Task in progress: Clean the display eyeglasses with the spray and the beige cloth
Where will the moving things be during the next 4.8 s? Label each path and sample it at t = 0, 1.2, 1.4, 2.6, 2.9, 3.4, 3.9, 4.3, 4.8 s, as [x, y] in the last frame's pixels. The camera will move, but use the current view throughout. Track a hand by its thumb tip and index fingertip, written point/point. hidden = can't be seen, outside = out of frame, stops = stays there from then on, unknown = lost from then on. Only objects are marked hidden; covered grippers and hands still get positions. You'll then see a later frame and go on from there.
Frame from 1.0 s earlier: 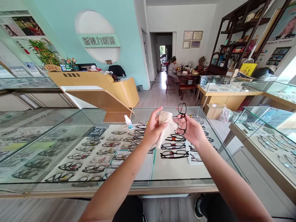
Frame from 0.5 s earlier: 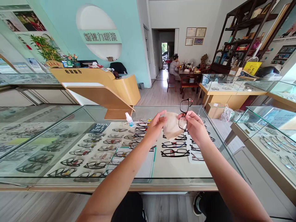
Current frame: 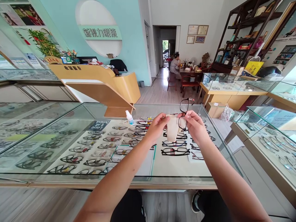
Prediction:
beige cleaning cloth: [173, 128] [172, 135] [175, 133] [177, 128] [174, 130] [179, 130] [174, 131] [179, 130] [173, 133]
black-framed eyeglasses: [184, 114] [179, 115] [180, 116] [178, 117] [178, 118] [180, 117] [178, 119] [180, 117] [176, 119]
left hand: [172, 117]/[167, 122] [181, 125]/[175, 122] [182, 126]/[178, 129] [182, 128]/[180, 124] [177, 124]/[176, 128] [181, 131]/[182, 127] [176, 123]/[175, 129] [183, 133]/[180, 131] [176, 122]/[174, 130]
right hand: [186, 115]/[186, 117] [182, 118]/[182, 119] [182, 118]/[183, 120] [180, 119]/[180, 120] [178, 122]/[179, 124] [182, 118]/[182, 121] [177, 122]/[179, 124] [182, 118]/[183, 122] [178, 121]/[178, 125]

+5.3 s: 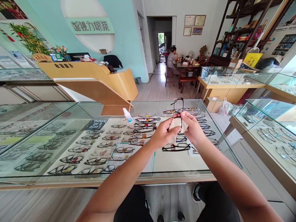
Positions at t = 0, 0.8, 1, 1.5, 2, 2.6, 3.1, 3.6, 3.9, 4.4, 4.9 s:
beige cleaning cloth: [178, 126] [174, 128] [167, 124] [164, 124] [165, 123] [163, 127] [169, 123] [164, 127] [168, 126] [167, 124] [166, 127]
black-framed eyeglasses: [179, 113] [179, 113] [176, 114] [170, 122] [171, 121] [170, 123] [173, 122] [170, 124] stops
left hand: [183, 128]/[181, 123] [172, 116]/[172, 124] [164, 111]/[168, 117] [162, 110]/[162, 120] [169, 115]/[168, 118] [166, 112]/[162, 121] [172, 121]/[169, 116] [169, 115]/[163, 122] [167, 116]/[167, 120] [173, 123]/[169, 117] [166, 113]/[165, 121]
right hand: [181, 113]/[180, 117] [181, 113]/[181, 116] [178, 116]/[178, 118] [169, 123]/[173, 125] [170, 121]/[173, 125] [168, 126]/[170, 129] [174, 120]/[173, 125] [170, 124]/[168, 128] [174, 122]/[174, 125] [173, 123]/[171, 126] [173, 122]/[172, 127]

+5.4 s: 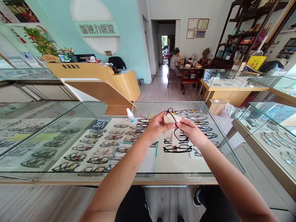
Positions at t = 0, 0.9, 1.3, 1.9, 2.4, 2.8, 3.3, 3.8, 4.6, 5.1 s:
beige cleaning cloth: [173, 125] [166, 126] [163, 122] [160, 120] [163, 123] [150, 99] [137, 80] [146, 84] [148, 85] [153, 87]
black-framed eyeglasses: [175, 125] [173, 124] [182, 116] [181, 119] [180, 123] [171, 95] [173, 64] [180, 67] [186, 66] [190, 68]
left hand: [176, 126]/[174, 117] [162, 110]/[163, 120] [156, 106]/[160, 111] [175, 123]/[166, 108] [176, 125]/[172, 110] [166, 99]/[153, 81] [164, 76]/[132, 42] [173, 79]/[147, 55] [170, 80]/[155, 55] [175, 81]/[160, 53]
right hand: [176, 123]/[174, 126] [177, 122]/[176, 126] [185, 115]/[185, 119] [183, 117]/[183, 122] [181, 120]/[182, 127] [182, 108]/[187, 90] [192, 87]/[216, 52] [201, 83]/[219, 54] [206, 81]/[214, 56] [209, 82]/[216, 59]

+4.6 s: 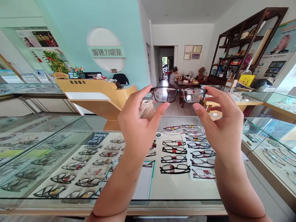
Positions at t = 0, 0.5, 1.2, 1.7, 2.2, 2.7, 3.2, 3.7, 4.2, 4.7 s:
beige cleaning cloth: [147, 110] [151, 113] [151, 113] [152, 114] [154, 115] [152, 115] [152, 113] stops
black-framed eyeglasses: [179, 94] [183, 96] [183, 96] [185, 97] [189, 97] [184, 98] [184, 96] [182, 97] stops
left hand: [166, 105]/[153, 87] [170, 107]/[157, 87] [169, 107]/[156, 88] [168, 109]/[157, 92] [171, 109]/[161, 93] [172, 108]/[160, 91] [173, 107]/[157, 84] [173, 107]/[154, 84] stops
right hand: [198, 106]/[202, 87] [200, 106]/[204, 88] [201, 108]/[206, 91] [204, 109]/[212, 92] [209, 109]/[219, 92] [202, 109]/[207, 99] [200, 110]/[208, 96] [199, 110]/[210, 92] stops

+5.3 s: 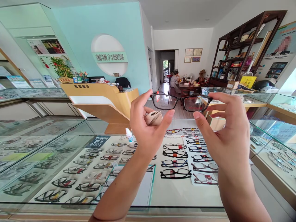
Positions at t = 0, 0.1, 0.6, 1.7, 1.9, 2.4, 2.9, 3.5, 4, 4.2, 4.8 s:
beige cleaning cloth: [153, 118] [153, 118] [153, 118] [149, 120] [148, 119] [149, 119] [152, 119] [156, 119] [154, 123] [153, 125] [159, 125]
black-framed eyeglasses: [180, 102] [180, 102] [181, 103] [173, 103] [173, 102] [173, 102] [176, 104] [180, 105] [180, 106] [181, 108] [180, 105]
left hand: [173, 111]/[152, 91] [173, 112]/[152, 91] [172, 111]/[152, 91] [169, 111]/[143, 91] [170, 111]/[142, 91] [171, 113]/[141, 91] [174, 114]/[144, 92] [178, 115]/[153, 93] [178, 116]/[148, 96] [178, 117]/[147, 101] [172, 110]/[152, 97]
right hand: [198, 115]/[208, 95] [198, 115]/[207, 95] [199, 115]/[207, 94] [203, 109]/[199, 92] [211, 109]/[205, 92] [210, 106]/[203, 93] [214, 105]/[207, 94] [213, 101]/[203, 98] [212, 101]/[203, 98] [213, 102]/[201, 99] [213, 102]/[205, 100]

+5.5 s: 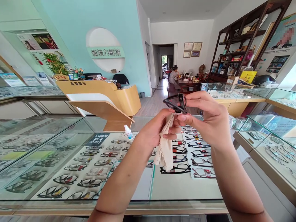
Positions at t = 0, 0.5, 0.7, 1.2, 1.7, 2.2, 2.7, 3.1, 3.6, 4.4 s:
beige cleaning cloth: [165, 145] [150, 115] [146, 116] [143, 120] [142, 123] [143, 124] [143, 126] [151, 128] [155, 151] [161, 150]
black-framed eyeglasses: hidden [173, 115] [170, 119] [167, 130] [168, 136] [171, 140] stops
clear pink-framed eyeglasses: [171, 127] [171, 127] [171, 127] [171, 127] [171, 127] [171, 127] [152, 131] [152, 130] hidden [169, 142]
left hand: [180, 109]/[182, 119] [163, 111]/[155, 115] [160, 114]/[151, 118] [156, 121]/[148, 125] [154, 123]/[148, 126] [157, 124]/[149, 127] [152, 128]/[148, 128] [162, 131]/[157, 130] [168, 127]/[167, 132] [170, 132]/[168, 135]
right hand: [177, 118]/[180, 107] [177, 120]/[182, 117] [176, 125]/[179, 121] [176, 132]/[176, 132] [175, 136]/[175, 135] [175, 132]/[175, 132] [175, 129]/[175, 129] [178, 123]/[177, 123] [180, 131]/[172, 130] [174, 131]/[172, 132]

